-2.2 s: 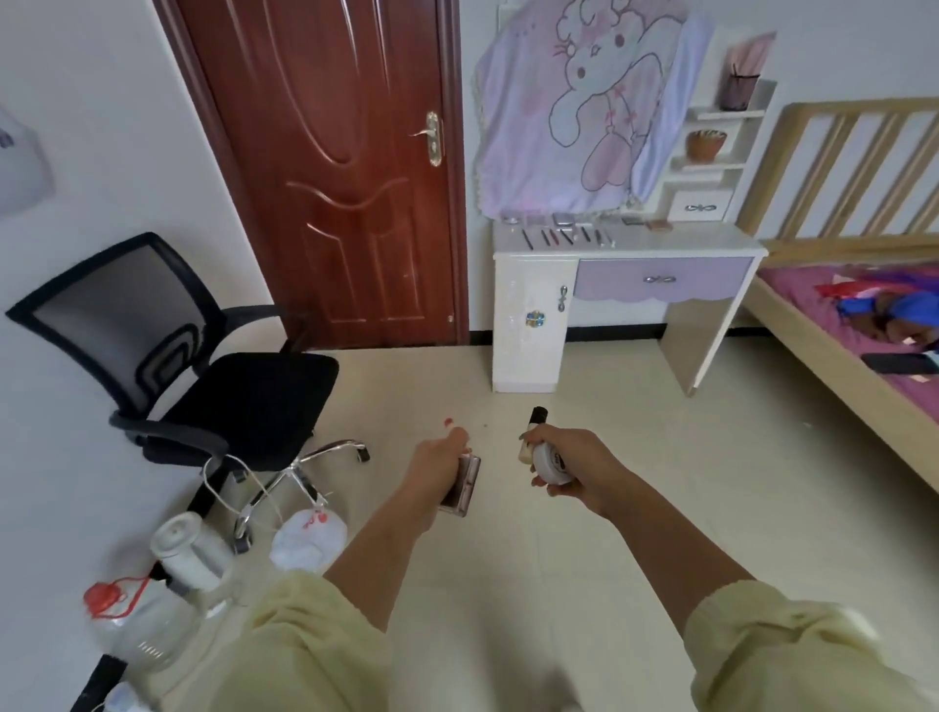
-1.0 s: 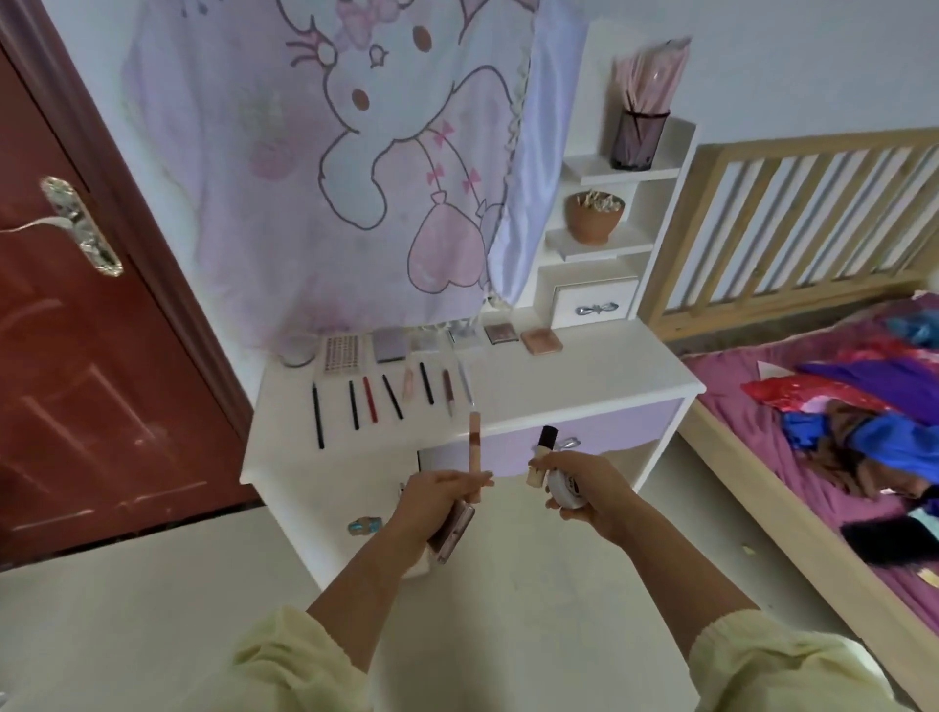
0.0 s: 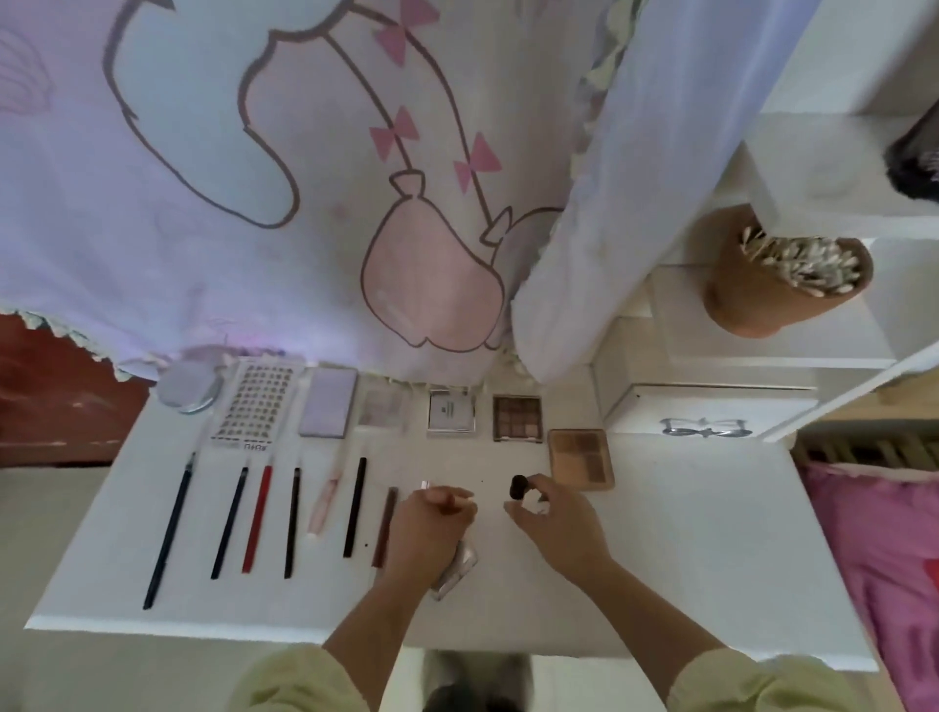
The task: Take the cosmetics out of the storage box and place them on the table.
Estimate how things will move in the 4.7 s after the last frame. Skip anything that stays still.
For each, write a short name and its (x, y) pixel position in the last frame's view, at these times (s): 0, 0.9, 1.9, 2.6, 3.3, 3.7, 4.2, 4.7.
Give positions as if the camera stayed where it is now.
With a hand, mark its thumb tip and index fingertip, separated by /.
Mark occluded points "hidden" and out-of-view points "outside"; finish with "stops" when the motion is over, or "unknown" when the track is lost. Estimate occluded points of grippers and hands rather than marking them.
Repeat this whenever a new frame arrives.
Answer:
peach concealer tube: (452, 501) (474, 466) (488, 469) (488, 469) (488, 469) (488, 469) hidden hidden
square silver-edged compact: (455, 570) (464, 534) (591, 539) (590, 523) (607, 523) (607, 523) hidden hidden
beige foundation bottle with black cap: (519, 490) (508, 472) (519, 472) (519, 472) (519, 472) (519, 472) hidden hidden
small round white jar: (536, 502) (527, 484) (676, 513) (661, 456) (673, 462) (688, 497) hidden hidden
left hand: (466, 502)/(475, 503) (477, 475)/(478, 466) (605, 536)/(579, 518) (614, 528)/(563, 491) (593, 516)/(547, 514) (424, 704)/(410, 695) outside unknown
right hand: (507, 496)/(514, 490) (500, 484)/(507, 460) (651, 491)/(658, 496) (639, 459)/(646, 448) (645, 462)/(657, 461) (486, 637)/(482, 604) outside unknown

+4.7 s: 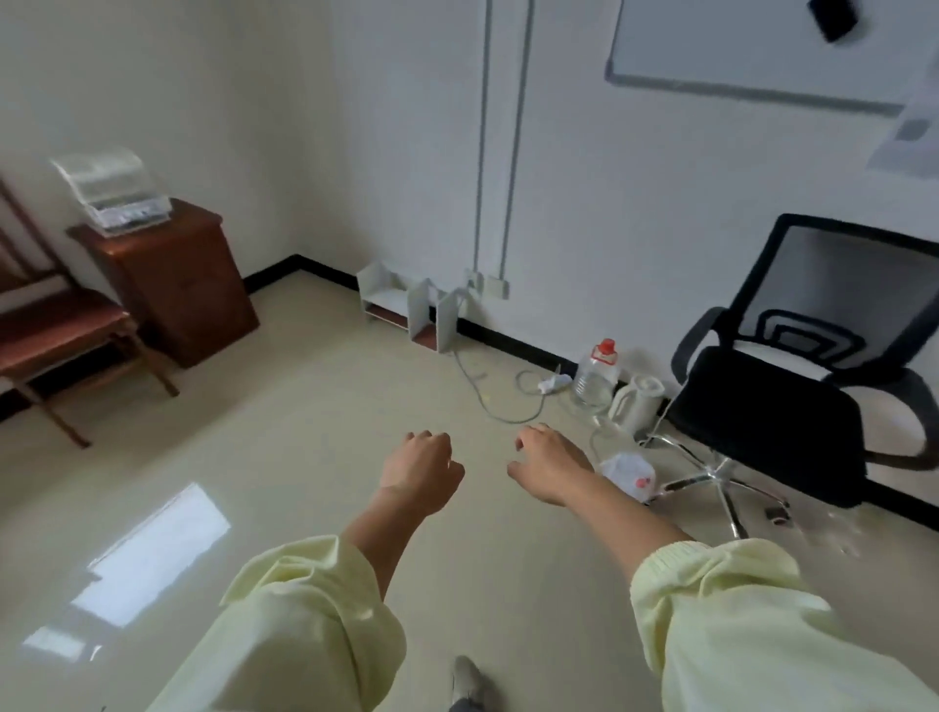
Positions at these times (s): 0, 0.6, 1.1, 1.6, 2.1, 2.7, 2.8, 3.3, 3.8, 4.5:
left hand: (448, 451)/(443, 447) (240, 271)/(233, 273) (141, 201)/(135, 201) (113, 174)/(112, 176) (91, 180)/(94, 186) (111, 207)/(113, 209) (111, 209)/(111, 210) (111, 198)/(111, 205) (110, 201)/(105, 203) (115, 203)/(114, 206)
right hand: (508, 455)/(515, 440) (301, 272)/(302, 264) (194, 201)/(194, 195) (153, 170)/(153, 169) (133, 177)/(136, 179) (130, 193)/(132, 194) (135, 197)/(136, 200) (129, 198)/(130, 195) (114, 198)/(124, 200) (128, 208)/(132, 200)

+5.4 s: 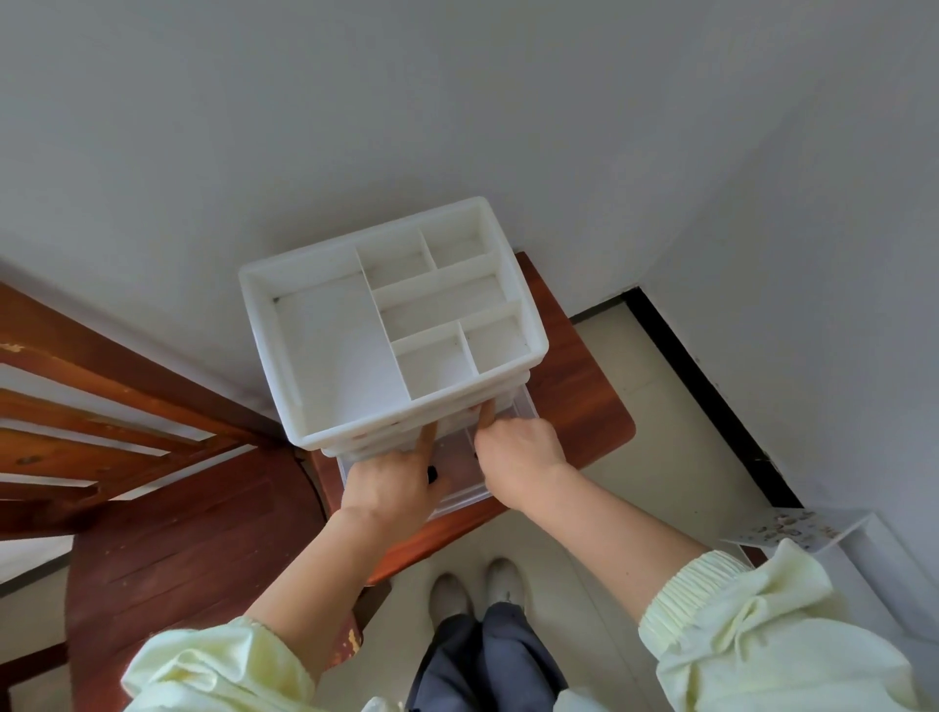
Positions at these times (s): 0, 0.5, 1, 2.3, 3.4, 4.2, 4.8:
white bottle with black cap: (431, 474) (441, 465) hidden outside hidden hidden hidden
white bottle with black cap: (479, 454) (485, 462) (505, 437) outside hidden hidden hidden
small clear square case: hidden (443, 448) (442, 471) outside hidden hidden hidden
left hand: (445, 457)/(430, 393) (442, 460)/(427, 410) (441, 471)/(414, 447) outside unknown

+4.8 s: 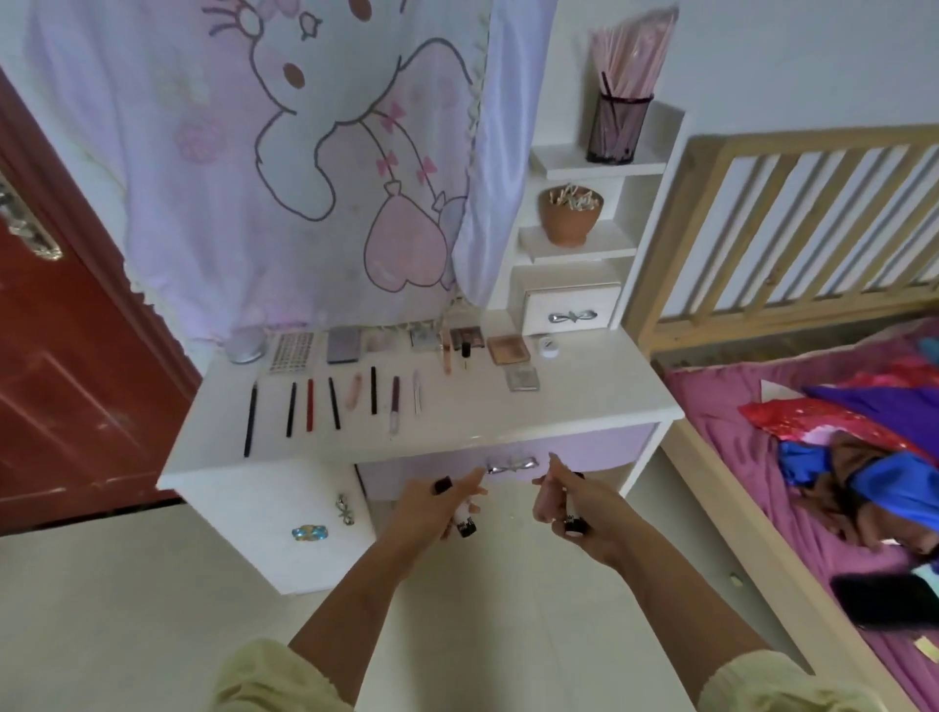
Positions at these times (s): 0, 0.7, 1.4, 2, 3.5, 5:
white bottle with black cap: (459, 514) (447, 385) stops
white bottle with black cap: (574, 509) (514, 356) (478, 367) (493, 351) (452, 398) (452, 398)
pink lip tint tube: (549, 499) (496, 372) (470, 374) (478, 373) stops
small clear square case: hidden hidden (431, 365) (424, 354) (484, 323) (566, 361)
left hand: (483, 468)/(484, 492) (466, 378)/(453, 379) (459, 371)/(446, 375) (457, 379)/(435, 354) (487, 320)/(488, 316) (563, 354)/(550, 349)
right hand: (548, 454)/(542, 502) (495, 357)/(496, 366) (466, 361)/(466, 365) (475, 349)/(480, 350) (517, 366)/(515, 359) (588, 363)/(586, 359)

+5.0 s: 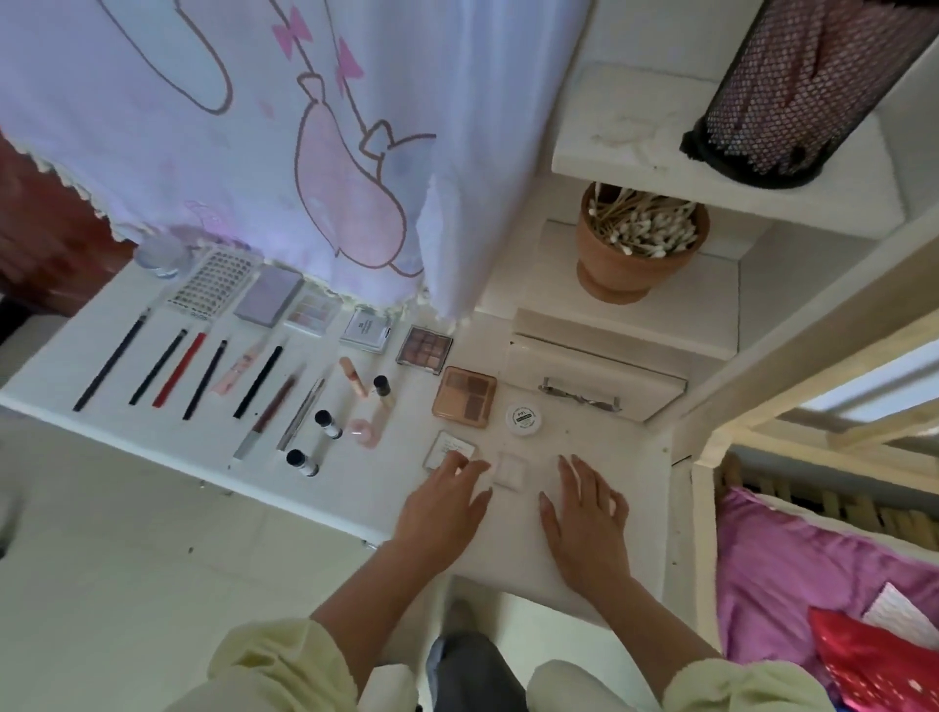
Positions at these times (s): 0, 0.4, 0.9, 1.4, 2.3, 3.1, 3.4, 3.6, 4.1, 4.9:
left hand: (490, 479)/(488, 451) (238, 577)/(245, 536) outside unknown
right hand: (544, 495)/(559, 472) (331, 556)/(338, 536) outside unknown

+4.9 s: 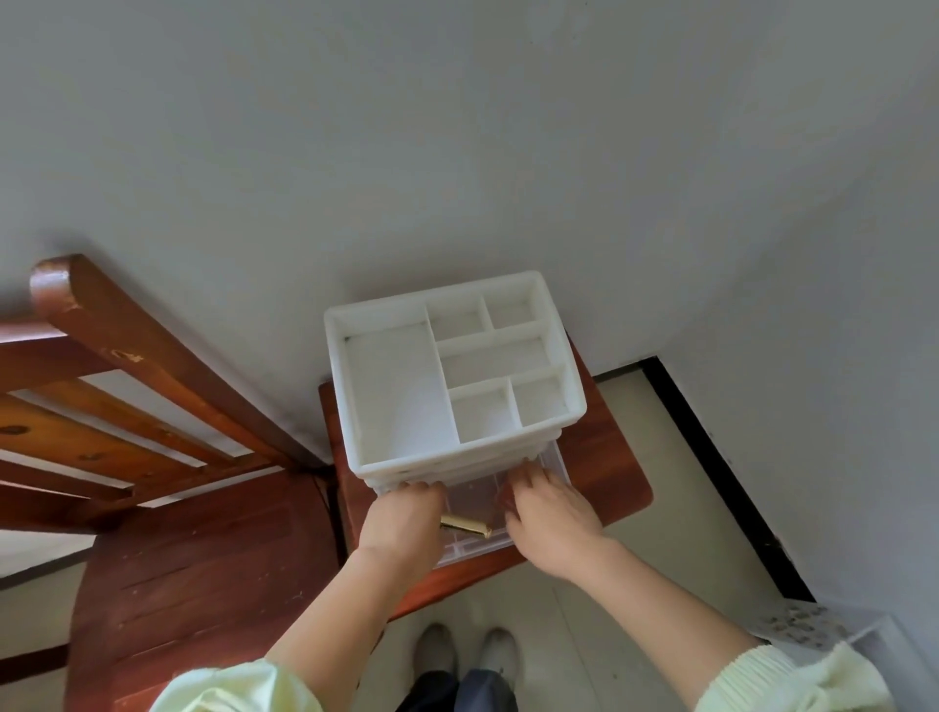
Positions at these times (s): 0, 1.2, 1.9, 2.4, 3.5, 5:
slim gold tube: (464, 524) (441, 569) (423, 495) (460, 493) outside hidden
pink square blush compact: hidden (524, 503) (524, 500) (543, 487) hidden hidden
clear plastic storage box drawer: (469, 514) (469, 514) (468, 479) (473, 473) hidden hidden
left hand: (423, 512)/(435, 494) (421, 565)/(426, 556) (397, 508)/(386, 484) (451, 506)/(448, 502) outside unknown
right hand: (505, 502)/(507, 474) (522, 511)/(529, 501) (526, 501)/(528, 485) (547, 487)/(548, 477) unknown

